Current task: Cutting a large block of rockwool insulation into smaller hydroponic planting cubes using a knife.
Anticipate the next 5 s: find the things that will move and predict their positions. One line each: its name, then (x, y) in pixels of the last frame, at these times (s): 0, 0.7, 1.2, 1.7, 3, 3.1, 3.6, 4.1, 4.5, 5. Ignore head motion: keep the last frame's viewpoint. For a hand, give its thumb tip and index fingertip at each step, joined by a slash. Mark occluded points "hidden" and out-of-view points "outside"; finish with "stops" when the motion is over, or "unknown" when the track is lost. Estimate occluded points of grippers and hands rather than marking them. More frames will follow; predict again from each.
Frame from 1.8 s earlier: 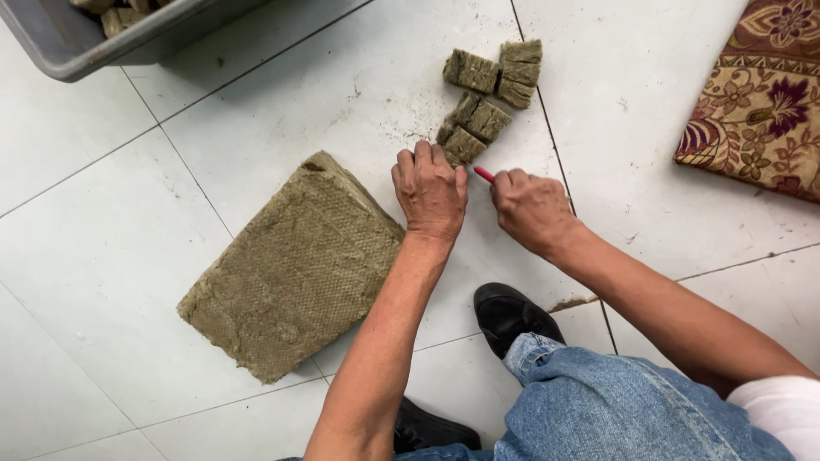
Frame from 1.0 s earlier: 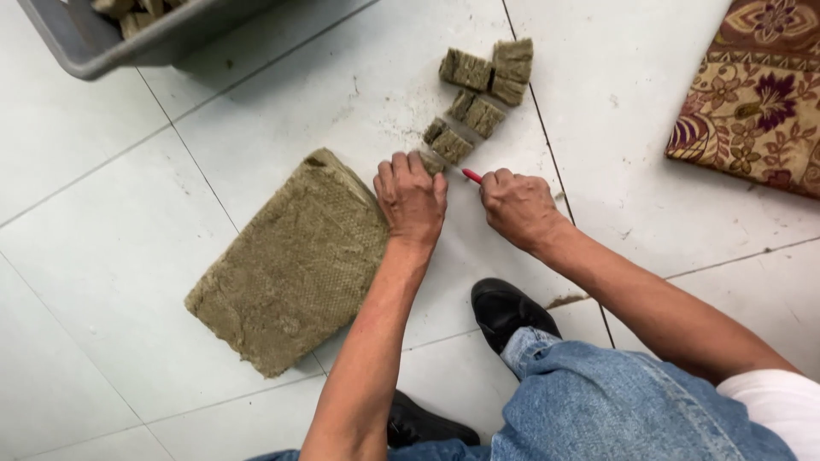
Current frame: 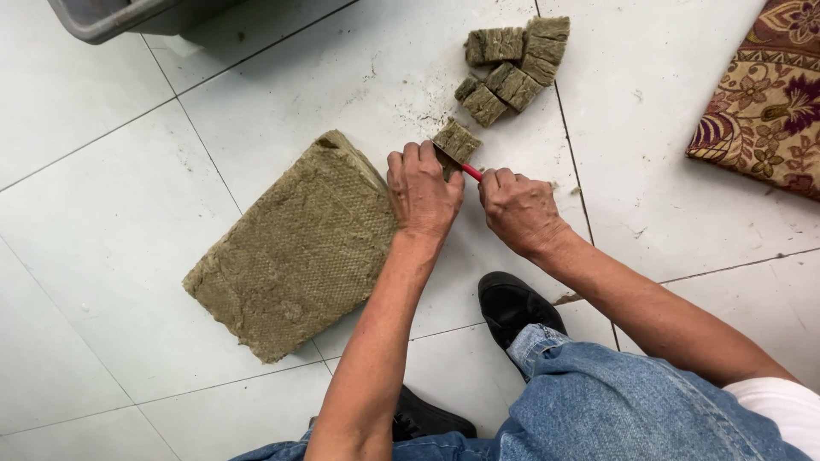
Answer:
red-handled knife: (469, 169) (482, 180) (496, 191) (598, 160) (564, 179) stops
small scored rockwool piece: (457, 141) (457, 141) (457, 141) (457, 141) (457, 141) (457, 141) (465, 156) (479, 164) (444, 177) hidden
small rockwool end piece: (442, 164) (439, 165) (437, 165) (416, 147) (483, 178) (499, 171) hidden hidden hidden hidden
left hand: (457, 172)/(431, 153) (458, 176)/(438, 153) (449, 170)/(426, 151) (440, 149)/(405, 126) (431, 182)/(438, 154) (426, 174)/(429, 153) (460, 165)/(444, 150) (447, 174)/(456, 144) (423, 167)/(428, 150) outside
right hand: (489, 185)/(497, 189) (504, 197)/(504, 192) (522, 205)/(524, 204) (583, 177)/(608, 164) (517, 158)/(491, 156) (526, 153)/(499, 154) (473, 162)/(482, 154) (506, 163)/(490, 146) (454, 171)/(445, 149) outside

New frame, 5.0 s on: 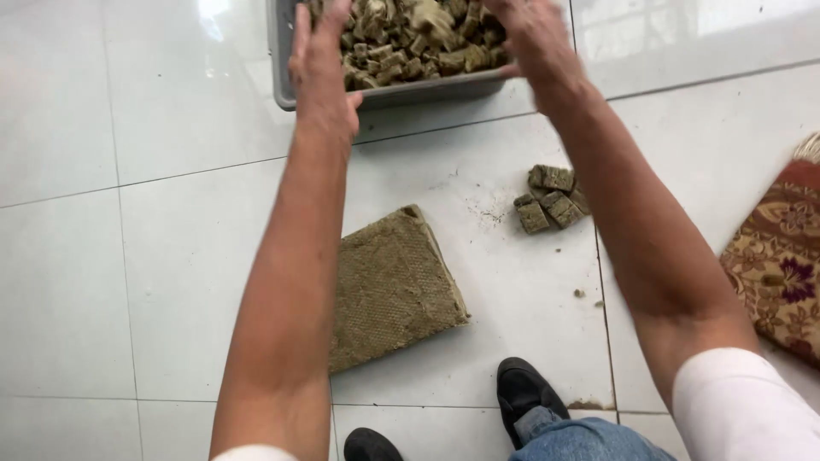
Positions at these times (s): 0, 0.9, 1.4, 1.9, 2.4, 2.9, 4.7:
small scored rockwool piece: (530, 214) (520, 224) (501, 229) (504, 224) (490, 145) hidden hidden
left hand: (349, 28)/(314, 13) (517, 233)/(502, 198) (485, 233)/(481, 203) (493, 232)/(492, 214) (434, 138)/(430, 137) (534, 215)/(523, 202) (420, 125)/(412, 111)
right hand: (486, 13)/(499, 3) (532, 236)/(536, 215) (520, 224)/(510, 210) (517, 233)/(514, 204) (526, 127)/(497, 129) (587, 207)/(590, 216) unknown

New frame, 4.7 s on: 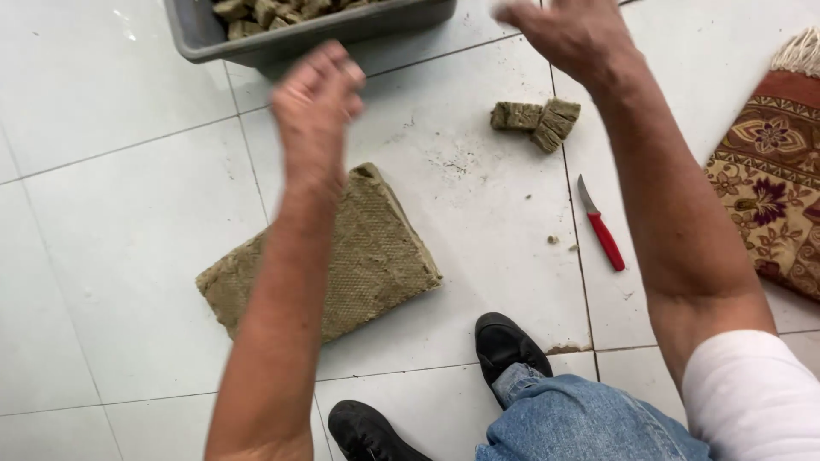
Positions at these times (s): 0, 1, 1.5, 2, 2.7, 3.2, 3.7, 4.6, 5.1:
small scored rockwool piece: (515, 117) (515, 117) (515, 117) (515, 117) (515, 117) (464, 223) (460, 216) (470, 221) hidden
scored rockwool piece: (555, 124) (492, 224) (480, 230) (470, 226) hidden hidden hidden hidden hidden
left hand: (355, 74)/(344, 57) (472, 232)/(471, 203) (444, 221)/(448, 198) (441, 221)/(443, 198) (329, 138)/(290, 103) (471, 213)/(458, 193) (441, 214)/(445, 195) (435, 219)/(438, 199) (356, 195)/(299, 127)

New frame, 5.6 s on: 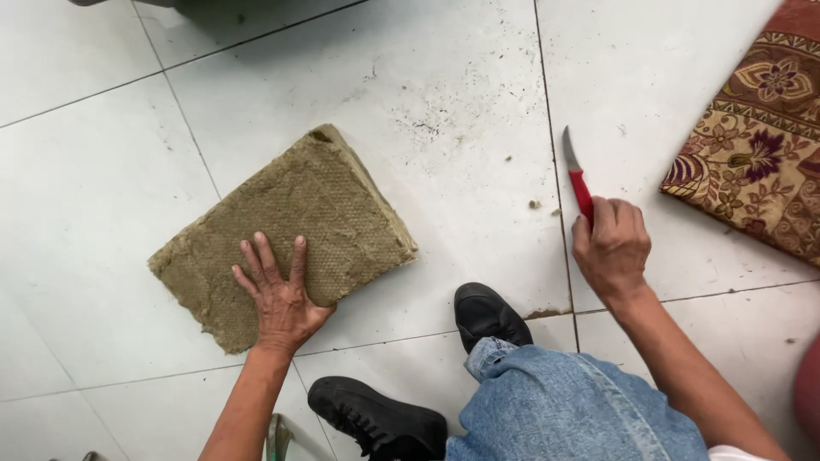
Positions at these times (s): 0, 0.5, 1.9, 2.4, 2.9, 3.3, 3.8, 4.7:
red-handled knife: (579, 182) (449, 208) (517, 193) (512, 226) (474, 185) (372, 139) (338, 123) (356, 127)
large rockwool slab: (284, 238) (294, 241) (315, 229) (305, 232) (309, 248) (309, 211) stops
left hand: (344, 298)/(300, 238) (351, 306)/(321, 238) (243, 281)/(244, 284) (215, 290)/(217, 289) (246, 238)/(198, 222) (297, 125)/(288, 103) (321, 99)/(317, 89) (317, 100)/(312, 97)
right hand: (584, 213)/(595, 199) (492, 223)/(473, 216) (516, 182)/(500, 133) (547, 231)/(535, 206) (488, 191)/(493, 185) (403, 154)/(399, 141) (371, 157)/(365, 126) (365, 165)/(360, 129)

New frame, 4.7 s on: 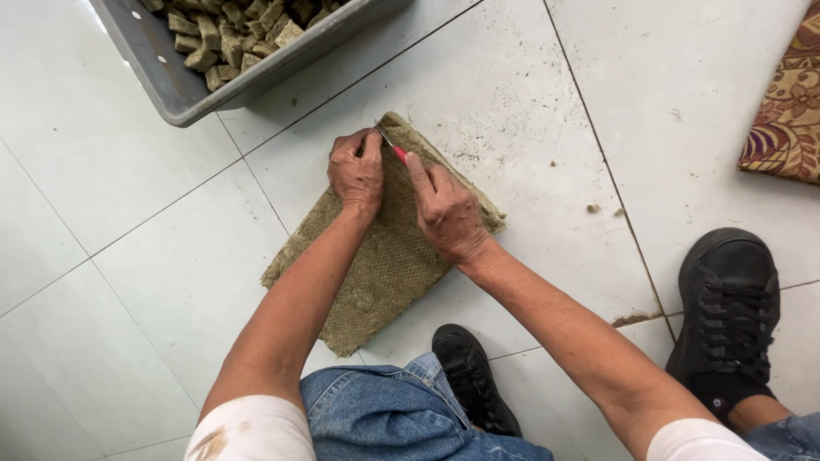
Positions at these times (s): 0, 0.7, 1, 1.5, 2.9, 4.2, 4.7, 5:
red-handled knife: (400, 152) (400, 145) (406, 154) (406, 151) (427, 178) (435, 214) (417, 178) (418, 174)
large rockwool slab: (382, 237) (382, 237) (382, 237) (382, 237) (382, 237) (382, 237) (332, 201) (330, 193)
left hand: (374, 133)/(370, 130) (400, 159)/(392, 109) (394, 167)/(400, 115) (401, 166)/(396, 115) (414, 185)/(411, 135) (458, 258)/(417, 180) (451, 208)/(399, 137) (454, 193)/(395, 126)
right hand: (422, 185)/(412, 152) (411, 165)/(412, 143) (401, 159)/(403, 134) (408, 158)/(406, 135) (429, 185)/(423, 168) (441, 220)/(431, 202) (414, 179)/(410, 161) (425, 184)/(417, 166)

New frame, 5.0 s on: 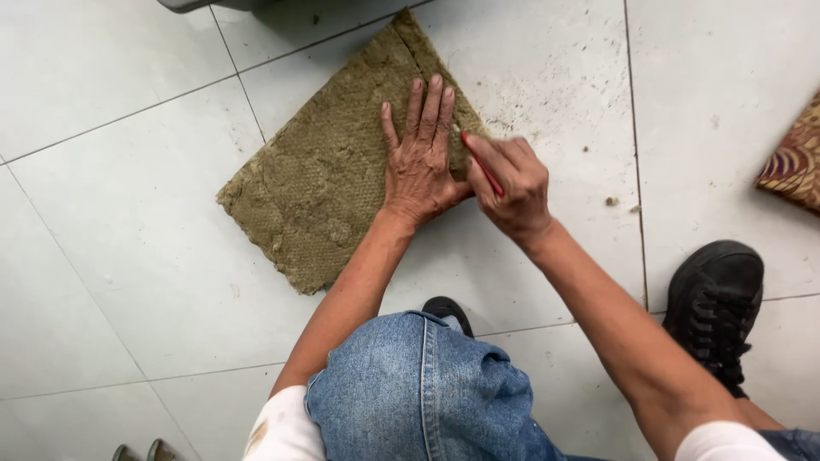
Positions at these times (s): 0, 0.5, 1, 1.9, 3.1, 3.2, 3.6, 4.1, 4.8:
red-handled knife: (470, 147) (485, 169) (502, 179) (480, 148) (788, 140) (744, 130) (510, 52) (457, 85) (455, 87)
long rockwool strip: hidden hidden hidden (459, 93) (522, 65) (518, 76) (501, 93) (466, 101) (473, 105)
left hand: (490, 172)/(446, 91) (492, 175)/(447, 87) (487, 182)/(450, 88) (447, 117)/(428, 77) (529, 73)/(504, 87) (525, 89)/(513, 103) (538, 125)/(533, 137) (437, 83)/(416, 85) (441, 78)/(429, 91)
right hand: (474, 160)/(473, 139) (487, 177)/(485, 157) (503, 196)/(502, 173) (490, 172)/(489, 143) (816, 172)/(816, 136) (785, 159)/(780, 127) (535, 68)/(534, 50) (490, 111)/(469, 86) (494, 109)/(467, 92)

